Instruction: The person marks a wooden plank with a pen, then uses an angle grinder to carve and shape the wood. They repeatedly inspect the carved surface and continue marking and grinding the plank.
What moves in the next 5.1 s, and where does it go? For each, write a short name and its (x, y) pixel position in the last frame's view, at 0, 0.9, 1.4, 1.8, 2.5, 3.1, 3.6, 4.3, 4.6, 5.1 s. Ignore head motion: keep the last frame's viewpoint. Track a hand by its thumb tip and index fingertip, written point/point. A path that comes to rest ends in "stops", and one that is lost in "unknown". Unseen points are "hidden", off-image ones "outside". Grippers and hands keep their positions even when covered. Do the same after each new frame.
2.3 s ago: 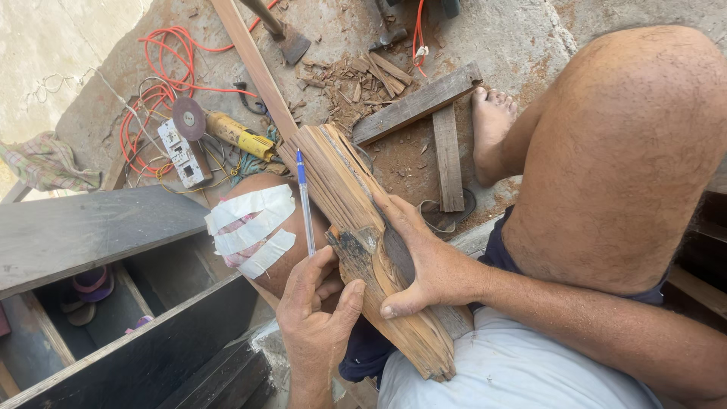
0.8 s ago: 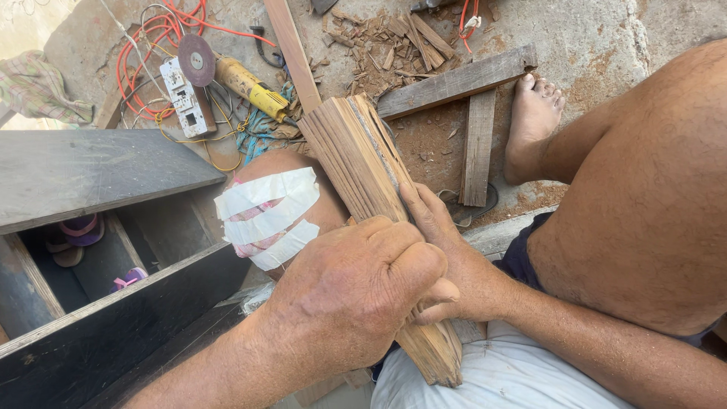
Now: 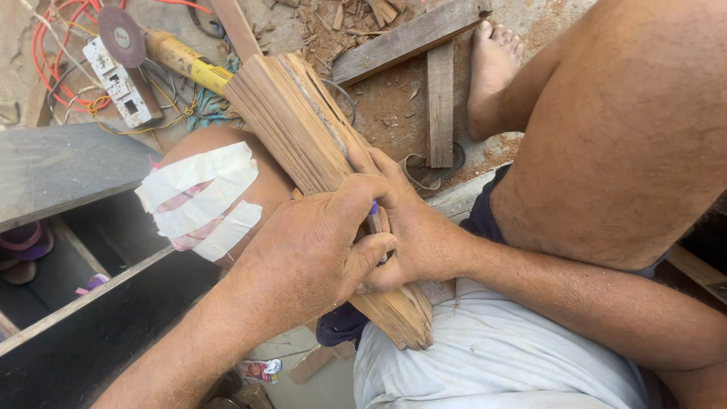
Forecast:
blue-capped ballpoint pen: (374, 222) hidden hidden hidden (396, 217) (367, 205) (369, 200) (367, 194) (363, 201) (379, 207)
left hand: (386, 252)/(374, 206) (374, 256)/(385, 201) (385, 246)/(422, 178) (382, 245)/(418, 165) (397, 248)/(413, 170) (374, 230)/(378, 141) (380, 223)/(385, 142) (375, 224)/(377, 137) (376, 224)/(374, 136) (385, 237)/(392, 154)
right hand: (359, 290)/(352, 149) (361, 291)/(367, 145) (358, 282)/(357, 150) (360, 289)/(357, 152) (369, 288)/(361, 145) (364, 287)/(358, 159) (363, 286)/(362, 155) (363, 288)/(362, 153) (363, 290)/(356, 157) (364, 290)/(357, 159)

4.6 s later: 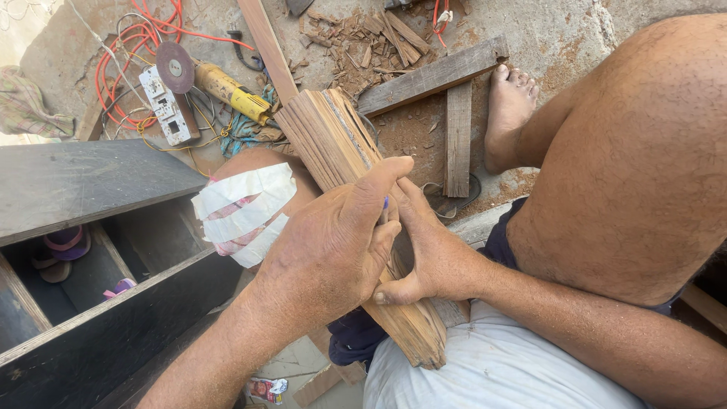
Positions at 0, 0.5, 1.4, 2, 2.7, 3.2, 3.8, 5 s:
blue-capped ballpoint pen: (385, 211) (398, 219) (327, 256) (193, 354) (337, 315) (246, 322) (335, 333) (401, 266)
rough wooden template piece: (394, 298) (399, 310) (377, 285) (229, 355) (356, 358) (333, 379) hidden hidden
curved carved wooden piece: (341, 159) (344, 171) (347, 179) (363, 223) (366, 228) (374, 219) (413, 197) (432, 177)
weathered grey wooden plank: (452, 310) (452, 309) (401, 242) (389, 233) (383, 233) (392, 226) (393, 215) (458, 192)
left hand: (395, 233)/(400, 155) (401, 247)/(412, 173) (391, 284)/(318, 221) (215, 349)/(181, 305) (345, 326)/(331, 304) (262, 305)/(248, 296) (368, 328)/(355, 295) (452, 294)/(406, 222)
right hand: (377, 299)/(377, 177) (378, 299)/(378, 179) (400, 248)/(381, 174) (394, 251)/(377, 175) (386, 256)/(369, 180) (393, 250)/(382, 174) (428, 228)/(423, 151) (452, 208)/(464, 133)

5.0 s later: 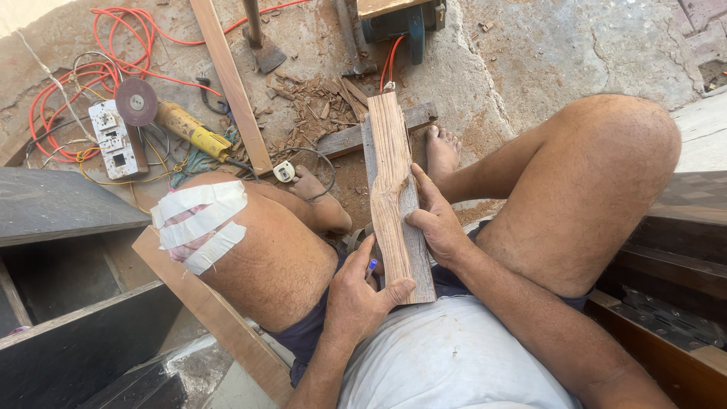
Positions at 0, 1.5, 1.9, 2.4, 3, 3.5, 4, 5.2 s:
blue-capped ballpoint pen: (370, 270) (339, 264) (342, 264) (345, 264) (358, 292) (374, 292) (385, 293) (391, 279)
curved carved wooden piece: (393, 195) (365, 205) (369, 206) (372, 204) (360, 205) (373, 226) (385, 224) (469, 137)
weathered grey wooden plank: (411, 210) (409, 204) (410, 206) (411, 208) (403, 224) (376, 236) (337, 252) (337, 252)
left hand: (417, 286)/(371, 235) (341, 279)/(371, 263) (342, 279)/(376, 263) (342, 277)/(385, 252) (338, 256)/(383, 234) (377, 252)/(393, 254) (389, 249)/(407, 252) (403, 249)/(414, 239)
right hand: (409, 221)/(413, 166) (414, 217)/(421, 168) (413, 217)/(420, 169) (413, 216)/(420, 171) (409, 220)/(412, 186) (393, 227)/(405, 190) (399, 231)/(376, 210) (466, 158)/(475, 107)

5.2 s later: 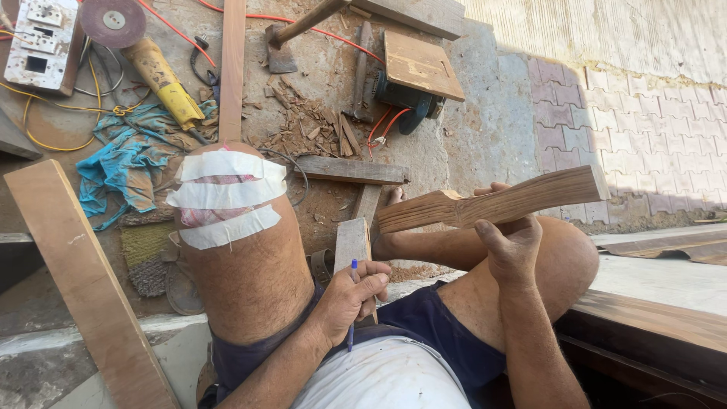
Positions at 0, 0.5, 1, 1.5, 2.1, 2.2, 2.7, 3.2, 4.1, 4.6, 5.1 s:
blue-capped ballpoint pen: (352, 304) (402, 256) (417, 243) (426, 242) (418, 238) (419, 238) (420, 239) (418, 241) (412, 251) (407, 268) (364, 195)
curved carved wooden piece: (483, 207) (488, 222) (490, 239) (490, 230) (484, 227) (483, 228) (486, 226) (478, 218) (448, 240) (442, 224) (402, 154)
left hand: (381, 278)/(385, 274) (426, 276)/(402, 224) (427, 270)/(444, 230) (444, 264)/(440, 220) (430, 257)/(429, 225) (430, 257)/(429, 225) (430, 256)/(424, 232) (429, 270)/(420, 248) (410, 282)/(443, 267) (418, 270)/(430, 251) (384, 233)/(354, 179)
right hand: (477, 221)/(494, 189) (468, 229)/(494, 213) (452, 253)/(466, 229) (464, 233)/(487, 223) (485, 245)/(497, 227) (481, 245)/(495, 226) (458, 244)/(484, 224) (473, 241)/(484, 219) (454, 254)/(466, 224) (437, 272)/(445, 227) (398, 245)/(408, 192)

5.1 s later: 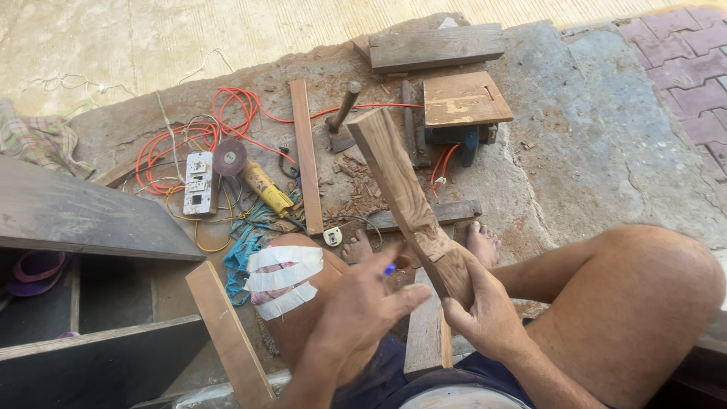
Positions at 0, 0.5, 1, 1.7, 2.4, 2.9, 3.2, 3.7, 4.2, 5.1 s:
blue-capped ballpoint pen: (389, 270) (283, 266) (318, 268) (330, 266) (330, 266) hidden hidden hidden hidden hidden
curved carved wooden piece: (418, 222) (348, 172) (337, 171) (332, 169) (333, 165) (342, 151) (342, 151) (342, 151) (342, 151) (331, 172)
yellow angle grinder: (259, 182) (259, 182) (259, 182) (255, 189) (251, 192) (308, 176) (307, 200) (313, 202) (309, 194) (300, 211)
left hand: (422, 296)/(391, 247) (301, 262)/(291, 263) (331, 275)/(319, 282) (290, 213)/(265, 219) (276, 227)/(264, 221) (303, 241)/(331, 238) (315, 267)/(322, 269) (335, 263)/(316, 248) (328, 219)/(311, 214) (318, 239)/(294, 227)
right hand: (446, 300)/(449, 243) (378, 224)/(381, 186) (369, 210)/(365, 184) (367, 204)/(359, 180) (363, 196)/(359, 172) (312, 187)/(293, 202) (301, 213)/(300, 202) (306, 223)/(308, 212) (308, 210)/(303, 213) (353, 218)/(350, 206)

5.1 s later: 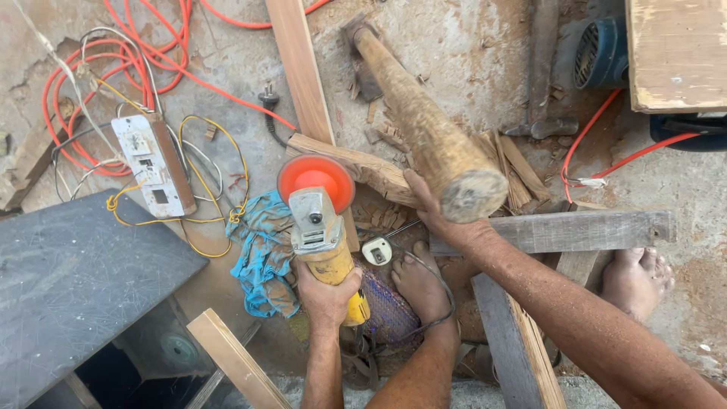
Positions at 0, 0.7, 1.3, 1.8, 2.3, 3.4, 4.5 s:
yellow angle grinder: (325, 252) (329, 242) (324, 237) (326, 235) (329, 233) (321, 242) (327, 245)
left hand: (359, 269)/(322, 246) (361, 257)/(323, 233) (356, 253)/(318, 232) (357, 251)/(319, 230) (359, 249)/(322, 228) (351, 254)/(315, 237) (355, 257)/(322, 238)
right hand: (413, 206)/(409, 179) (409, 213)/(424, 184) (408, 218)/(424, 187) (406, 213)/(421, 186) (408, 212)/(415, 187) (417, 208)/(413, 185) (412, 216)/(414, 191)

